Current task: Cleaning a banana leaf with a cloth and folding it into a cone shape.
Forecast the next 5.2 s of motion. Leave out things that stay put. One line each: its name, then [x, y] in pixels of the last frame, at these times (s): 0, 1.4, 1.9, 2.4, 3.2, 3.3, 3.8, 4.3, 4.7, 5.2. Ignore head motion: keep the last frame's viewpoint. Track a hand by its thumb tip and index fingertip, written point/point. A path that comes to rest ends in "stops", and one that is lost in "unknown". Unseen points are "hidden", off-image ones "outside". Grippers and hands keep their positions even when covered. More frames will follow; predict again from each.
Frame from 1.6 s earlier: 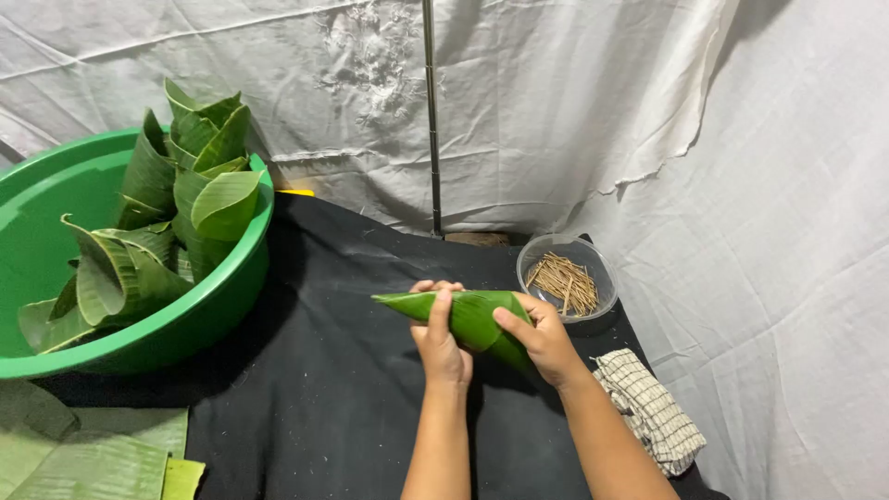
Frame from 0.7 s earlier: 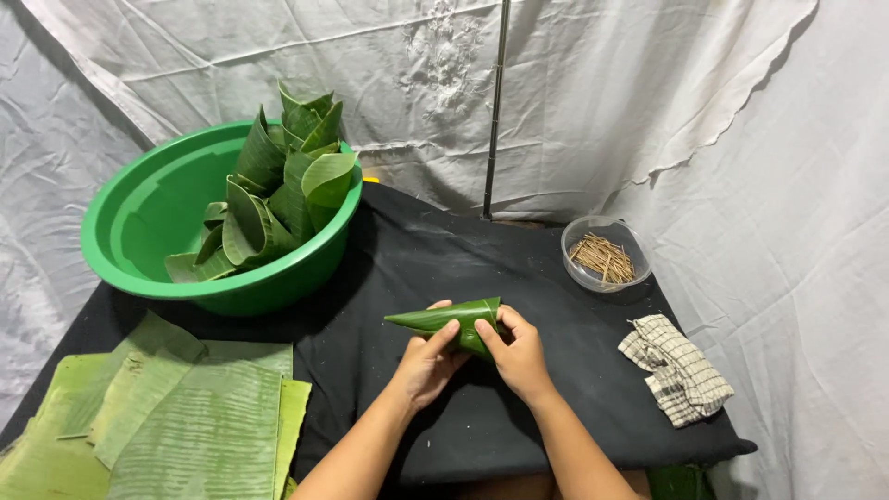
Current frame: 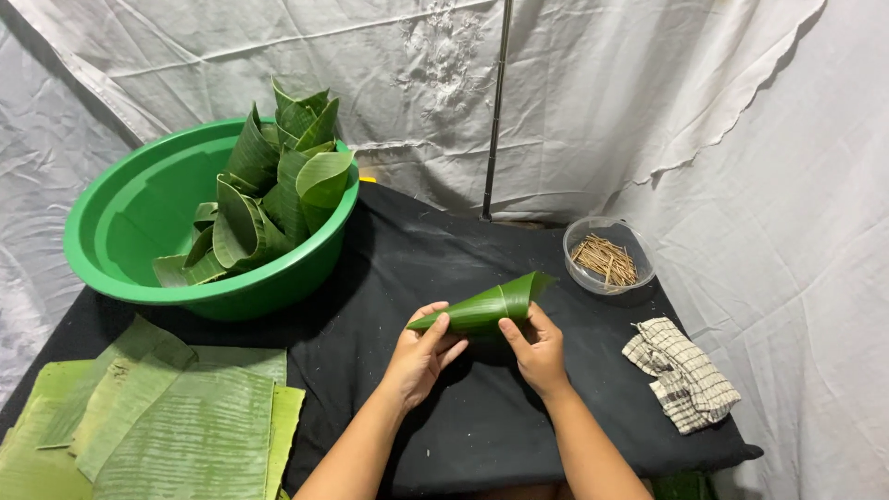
banana leaf cone: [483, 307] [458, 308] [455, 317] [464, 317] [451, 293] [448, 290] [454, 284] [460, 305] [457, 315] [481, 321]
left hand: [446, 315]/[447, 306] [431, 306]/[428, 298] [431, 305]/[441, 293] [480, 369]/[462, 317] [433, 317]/[424, 287] [425, 313]/[426, 299] [434, 311]/[423, 282] [433, 311]/[424, 312] [451, 324]/[431, 299] [441, 337]/[436, 307]
right hand: [500, 319]/[500, 315] [492, 327]/[496, 308] [489, 328]/[493, 318] [509, 328]/[500, 286] [481, 345]/[474, 342] [488, 337]/[478, 335] [488, 333]/[486, 319] [489, 325]/[500, 308] [492, 329]/[499, 307] [543, 298]/[546, 295]

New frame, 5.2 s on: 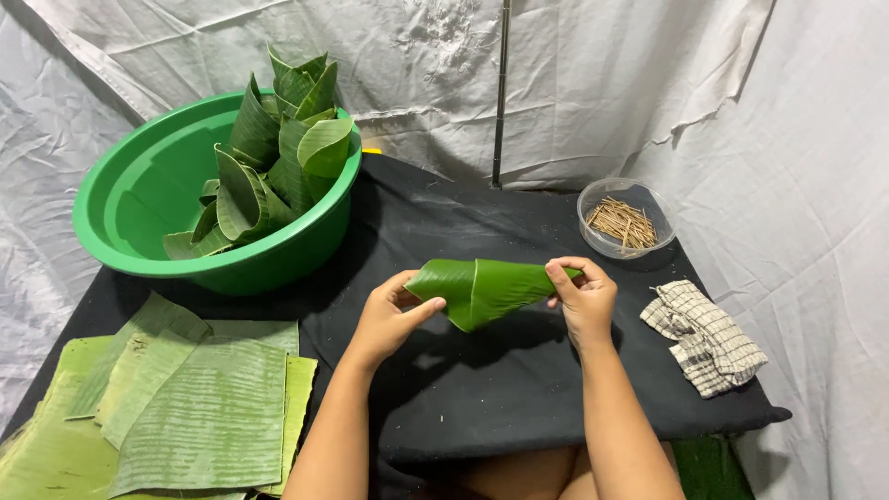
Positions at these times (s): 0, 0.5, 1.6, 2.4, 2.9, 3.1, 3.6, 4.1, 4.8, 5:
banana leaf cone: [486, 289] [465, 273] [428, 254] [270, 156] [278, 160] stops
flat ribbed banana leaf piece: [211, 417] [211, 417] [211, 417] [211, 417] [211, 417] [211, 417] [225, 410] [226, 396] [281, 370] [243, 374]
left hand: [445, 306]/[439, 276] [453, 289]/[430, 251] [427, 271]/[395, 253] [267, 201]/[250, 165] [274, 210]/[265, 179] [267, 235]/[276, 224] [176, 418]/[144, 397] [176, 425]/[146, 398] [221, 409]/[224, 390] [186, 419]/[191, 400]
right hand: [550, 264]/[554, 261] [516, 282]/[514, 279] [485, 298]/[483, 285] [313, 153]/[309, 136] [303, 173]/[304, 157] [313, 191]/[313, 176] [293, 403]/[287, 389] [277, 408]/[253, 377] [334, 373]/[324, 337] [295, 383]/[285, 337]

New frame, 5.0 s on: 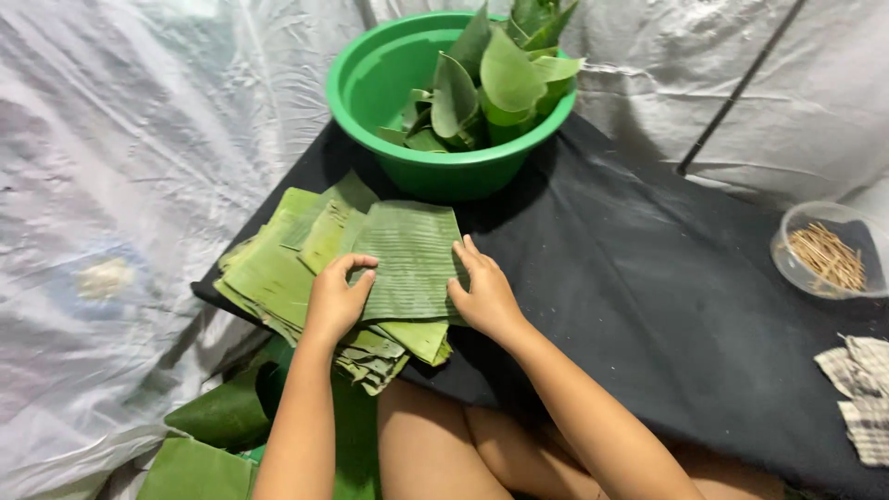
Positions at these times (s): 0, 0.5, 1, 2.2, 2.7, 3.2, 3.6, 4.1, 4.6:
flat ribbed banana leaf piece: [410, 261] [525, 261] [683, 356] [678, 370] [695, 368] [683, 365] [698, 362] [686, 362] [693, 359]
white checked cloth: [861, 396] [861, 396] [861, 396] [716, 320] [662, 323] [753, 352] [655, 342] [758, 363] [667, 363]
left hand: [370, 276]/[376, 264] [475, 291]/[485, 248] [639, 366]/[638, 338] [641, 371]/[637, 339] [637, 369]/[629, 342] [643, 374]/[635, 342] [640, 374]/[635, 294] [650, 374]/[644, 326] [644, 389]/[642, 322]
right hand: [453, 284]/[454, 243] [588, 284]/[579, 251] [771, 377]/[755, 346] [712, 327]/[694, 301] [641, 335]/[637, 309] [751, 368]/[729, 347] [645, 356]/[626, 331] [757, 385]/[736, 363] [665, 383]/[643, 362]

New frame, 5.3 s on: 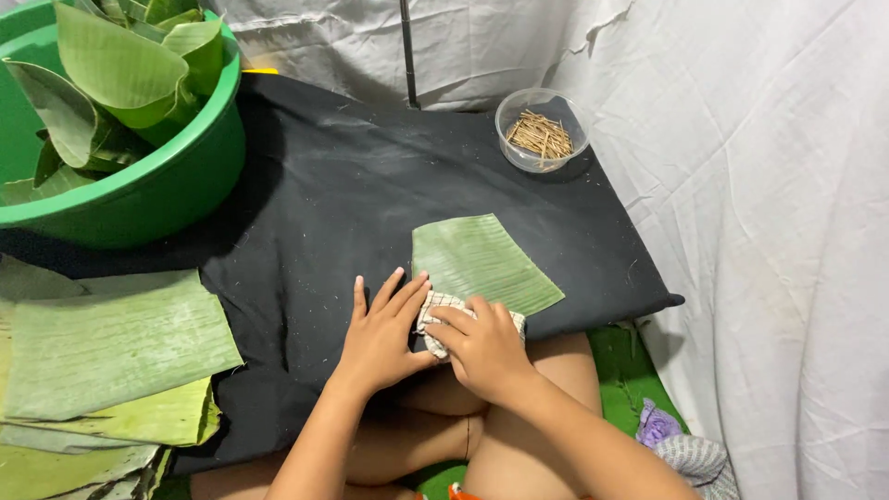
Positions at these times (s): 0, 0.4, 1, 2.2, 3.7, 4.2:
white checked cloth: [456, 319] [545, 280] [461, 341] [437, 283] [459, 342] [436, 269]
left hand: [439, 359]/[428, 287] [450, 358]/[426, 287] [423, 321]/[426, 286] [438, 352]/[408, 267] [439, 369]/[415, 284] [445, 353]/[414, 285]
right hand: [454, 344]/[430, 333] [554, 303]/[530, 290] [456, 357]/[433, 343] [423, 292]/[410, 261] [461, 354]/[440, 350] [425, 275]/[411, 251]

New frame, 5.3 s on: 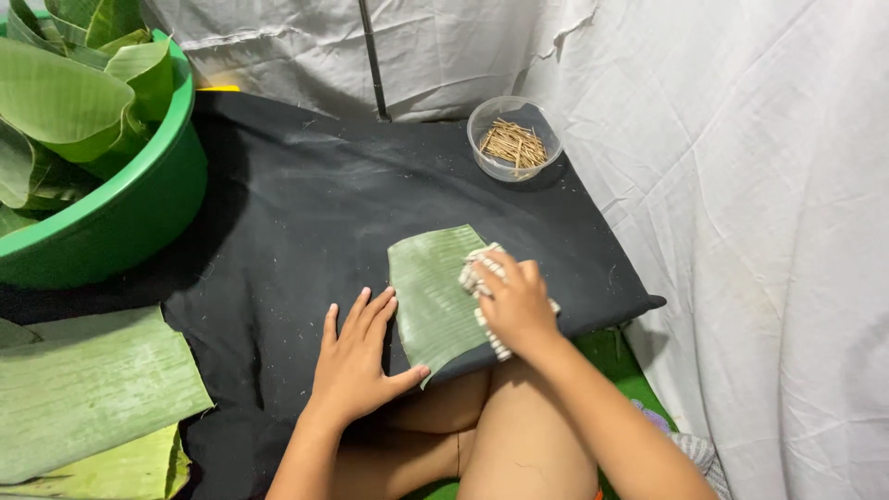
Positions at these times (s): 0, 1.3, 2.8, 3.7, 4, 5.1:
flat ribbed banana leaf piece: [450, 299] [479, 285] [431, 301] [429, 296] [435, 289] [424, 299]
white checked cloth: [490, 287] [450, 252] [368, 297] [406, 336] [410, 328] [566, 242]
left hand: [425, 369]/[393, 299] [463, 271]/[458, 243] [376, 311]/[367, 284] [405, 329]/[373, 293] [385, 318]/[380, 285] [413, 386]/[396, 352]
right hand: [484, 297]/[474, 265] [519, 283]/[519, 275] [502, 300]/[488, 291] [495, 301]/[484, 289] [402, 343]/[403, 294] [482, 349]/[459, 306]

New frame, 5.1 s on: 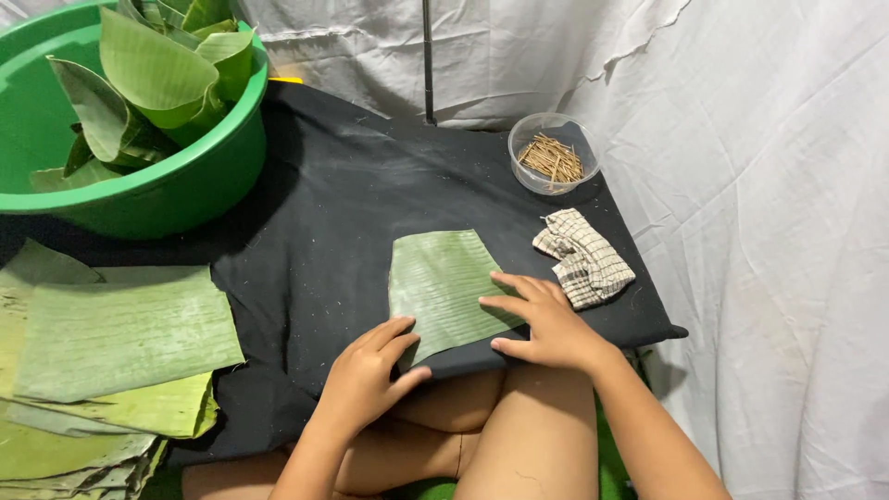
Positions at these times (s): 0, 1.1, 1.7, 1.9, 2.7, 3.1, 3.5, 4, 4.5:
flat ribbed banana leaf piece: [447, 292] [480, 294] [478, 298] [483, 294] [477, 294] stops
white checked cloth: [585, 258] [585, 258] [566, 225] [432, 282] [439, 292] [498, 288] [455, 317] [537, 310] [484, 264]
left hand: [427, 372]/[415, 337] [414, 275]/[409, 261] [449, 345]/[417, 286] [439, 350]/[415, 298] [444, 351]/[412, 287] [449, 352]/[414, 284] [447, 352]/[416, 288] [450, 354]/[418, 290] [518, 295]/[504, 256]
right hand: [497, 347]/[480, 304] [530, 243]/[542, 204] [569, 247]/[569, 209] [429, 300]/[420, 274] [443, 314]/[430, 281] [501, 307]/[489, 277] [455, 339]/[447, 307] [537, 319]/[535, 295] [531, 253]/[516, 247]

